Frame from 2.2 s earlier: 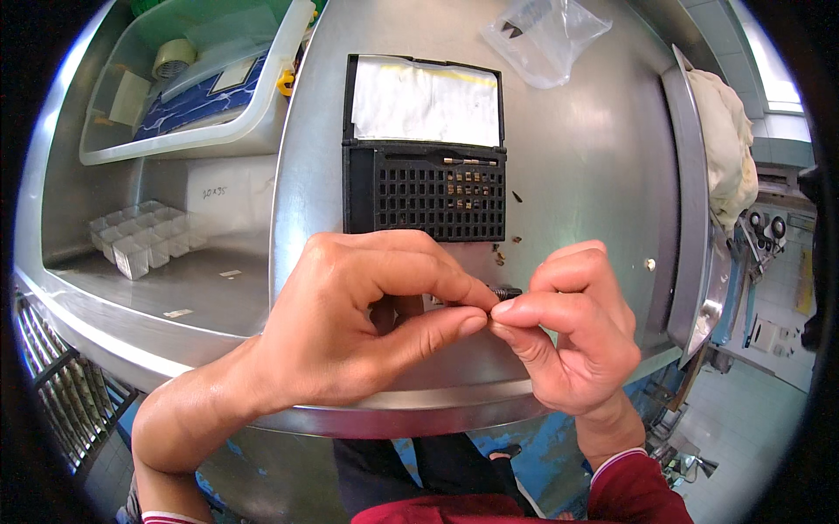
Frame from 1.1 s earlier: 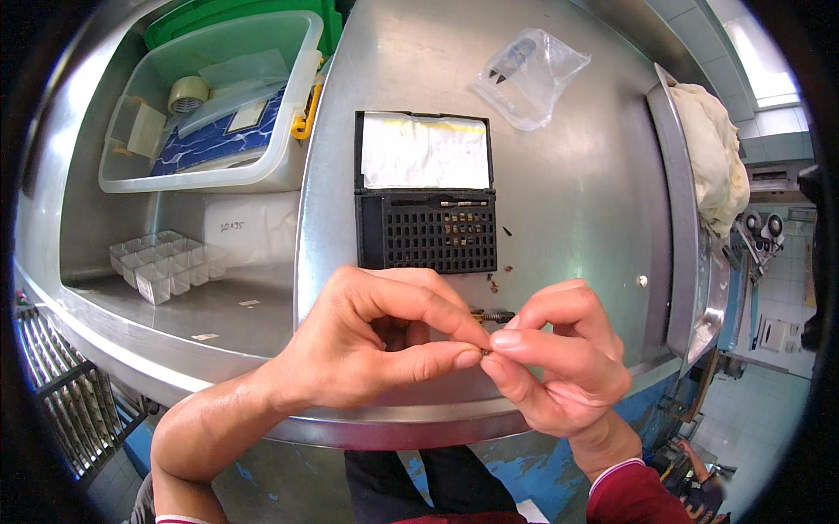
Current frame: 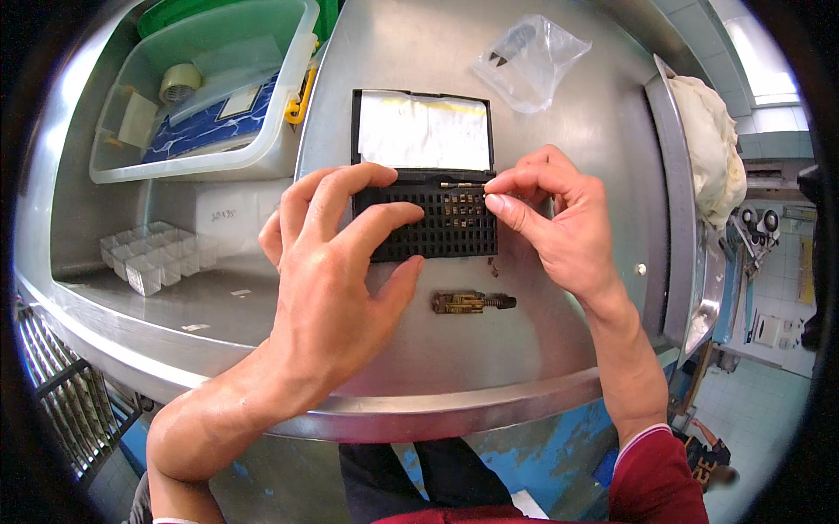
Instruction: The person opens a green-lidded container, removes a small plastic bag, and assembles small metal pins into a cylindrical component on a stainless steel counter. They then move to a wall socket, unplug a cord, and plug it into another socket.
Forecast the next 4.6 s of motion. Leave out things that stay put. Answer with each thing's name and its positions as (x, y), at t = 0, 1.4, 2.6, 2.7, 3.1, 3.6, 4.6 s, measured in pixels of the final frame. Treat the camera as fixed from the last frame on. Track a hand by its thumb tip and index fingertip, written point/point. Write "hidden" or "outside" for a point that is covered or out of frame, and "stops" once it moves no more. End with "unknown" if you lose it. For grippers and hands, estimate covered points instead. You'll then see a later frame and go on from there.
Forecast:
small brass type piece: (485, 195) (481, 197) (483, 198) (483, 198) (484, 197) (490, 233) (473, 303)
left hand: (396, 270)/(405, 218) (379, 264)/(392, 210) unknown
right hand: (492, 204)/(490, 192) (489, 206)/(488, 196) (489, 208)/(489, 197) (489, 208)/(489, 197) (490, 207)/(490, 197) (497, 242)/(503, 221) (472, 309)/(486, 279)

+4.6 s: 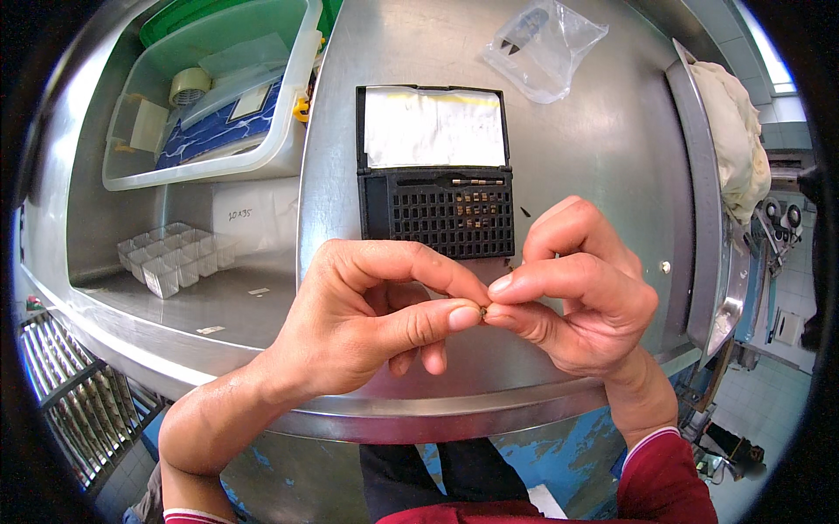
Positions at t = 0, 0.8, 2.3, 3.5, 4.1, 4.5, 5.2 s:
small brass type piece: (484, 310) (492, 292) hidden hidden hidden hidden hidden
small brass type piece: (511, 274) (511, 274) (511, 274) (511, 274) (511, 274) (516, 276) (474, 342)
left hand: (469, 311)/(481, 304) (460, 316)/(458, 285) (438, 335)/(448, 303) (438, 328)/(453, 297) (435, 332)/(448, 301) (442, 333)/(455, 298) (465, 327)/(475, 335)
right hand: (482, 316)/(497, 286) (510, 305)/(514, 290) (491, 322)/(498, 302) (520, 278)/(527, 270) (531, 289)/(539, 276) (522, 287)/(530, 281) (481, 352)/(495, 321)

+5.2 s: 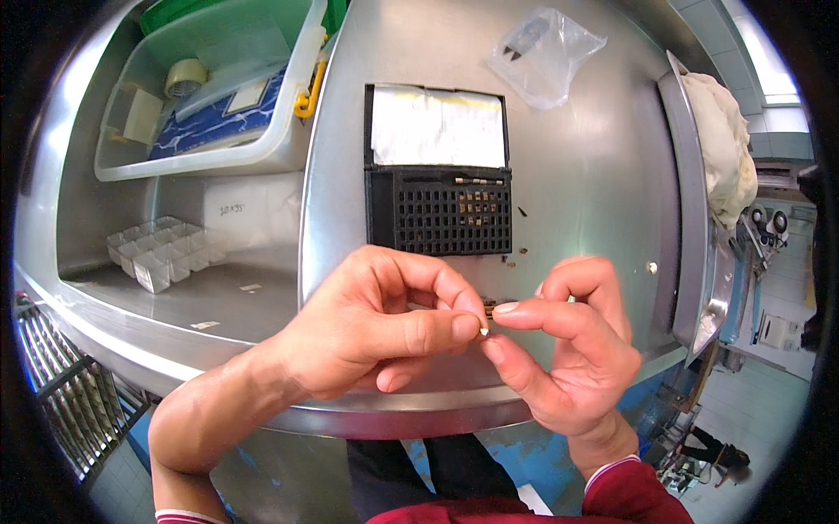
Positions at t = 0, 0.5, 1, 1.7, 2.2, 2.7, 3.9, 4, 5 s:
small brass type piece: (484, 331) (480, 337) (441, 257) (443, 272) (456, 288) (444, 302) hidden hidden hidden
small brass type piece: (503, 259) (503, 259) (503, 259) (510, 259) (528, 310) (519, 311) (503, 302) (503, 302) hidden
left hand: (471, 319)/(479, 327) (458, 321)/(484, 334) (425, 248)/(430, 260) (430, 262)/(428, 272) (443, 290)/(440, 283) (424, 312)/(428, 304) (444, 341)/(447, 329) (445, 343)/(447, 330) (436, 327)/(441, 318)
right hand: (484, 344)/(500, 313) (473, 351)/(493, 315) (538, 264)/(543, 251) (512, 268)/(521, 263) (533, 313)/(542, 305) (525, 317)/(525, 306) (508, 306)/(512, 301) (508, 307)/(512, 301) (501, 339)/(502, 299)

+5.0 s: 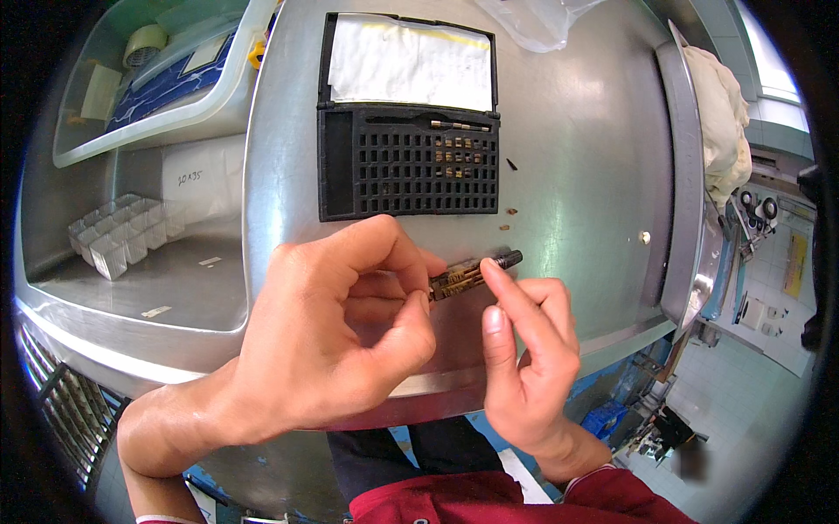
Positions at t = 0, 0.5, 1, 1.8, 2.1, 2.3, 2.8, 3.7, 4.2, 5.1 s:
small brass type piece: hidden hidden (408, 292) (412, 298) (416, 296) (440, 305) (489, 304) (488, 273) (503, 267) hidden
left hand: (411, 304)/(416, 293) (416, 285)/(412, 283) (408, 283)/(383, 283) (426, 300)/(377, 288) (418, 285)/(387, 281) (425, 312)/(406, 299) (422, 325)/(422, 297) (405, 315)/(428, 280) stops
right hand: (487, 314)/(488, 268) (500, 306)/(501, 277) (502, 285)/(505, 265) (495, 286)/(494, 267) (497, 296)/(492, 274) (501, 313)/(507, 282) (488, 315)/(502, 298) (489, 282)/(498, 282) (505, 275)/(514, 273) (494, 296)/(497, 278)

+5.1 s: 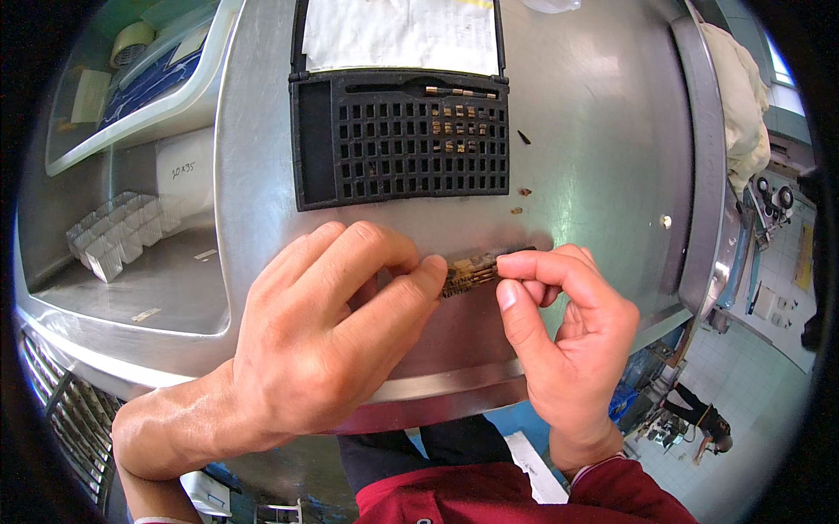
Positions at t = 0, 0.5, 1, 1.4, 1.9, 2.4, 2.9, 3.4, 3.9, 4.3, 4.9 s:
brass type holder with spring and black knob: (476, 271) (471, 269) (468, 268) (466, 270) (467, 271) (459, 270) (459, 270) (461, 268) (466, 274) stops
small brass type piece: (524, 191) (524, 191) (524, 191) (524, 191) (524, 191) (524, 191) (524, 191) (524, 191) (524, 191) (524, 191) (499, 277)
left hand: (402, 311)/(432, 271) (403, 303)/(429, 261) (398, 301)/(427, 254) (394, 300)/(425, 252) (395, 303)/(423, 256) (374, 307)/(408, 252) (376, 307)/(410, 253) (392, 298)/(423, 254) stops
right hand: (503, 289)/(507, 269) (502, 287)/(505, 264) (502, 285)/(500, 260) (500, 267)/(507, 268) (502, 278)/(500, 260) (507, 280)/(497, 260) (505, 292)/(494, 259) (518, 304)/(484, 264) (545, 227)/(547, 207) (539, 198)/(539, 176) (511, 295)/(512, 277)

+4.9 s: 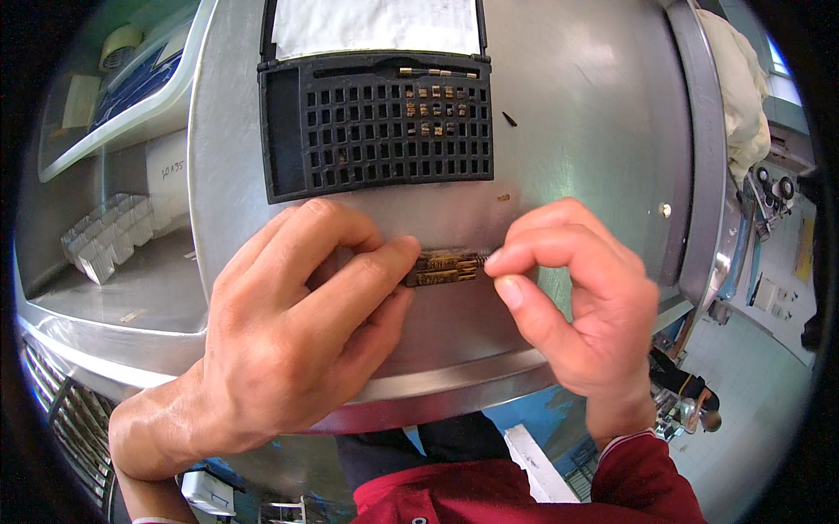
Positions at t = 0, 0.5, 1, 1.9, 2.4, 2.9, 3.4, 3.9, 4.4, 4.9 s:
small brass type piece: (488, 269) (464, 259) (472, 257) (463, 254) hidden hidden hidden hidden hidden hidden
small black wedge: (509, 119) (509, 119) (509, 119) (509, 119) (509, 119) (509, 119) (510, 119) (484, 270) (475, 260) hidden
right hand: (502, 287)/(503, 268) (474, 273)/(474, 249) (481, 268)/(487, 246) (475, 263)/(480, 251) (481, 268)/(479, 255) (483, 271)/(488, 263) (527, 137)/(534, 134) (506, 274)/(513, 271) (499, 267)/(507, 262) (511, 285)/(495, 263)

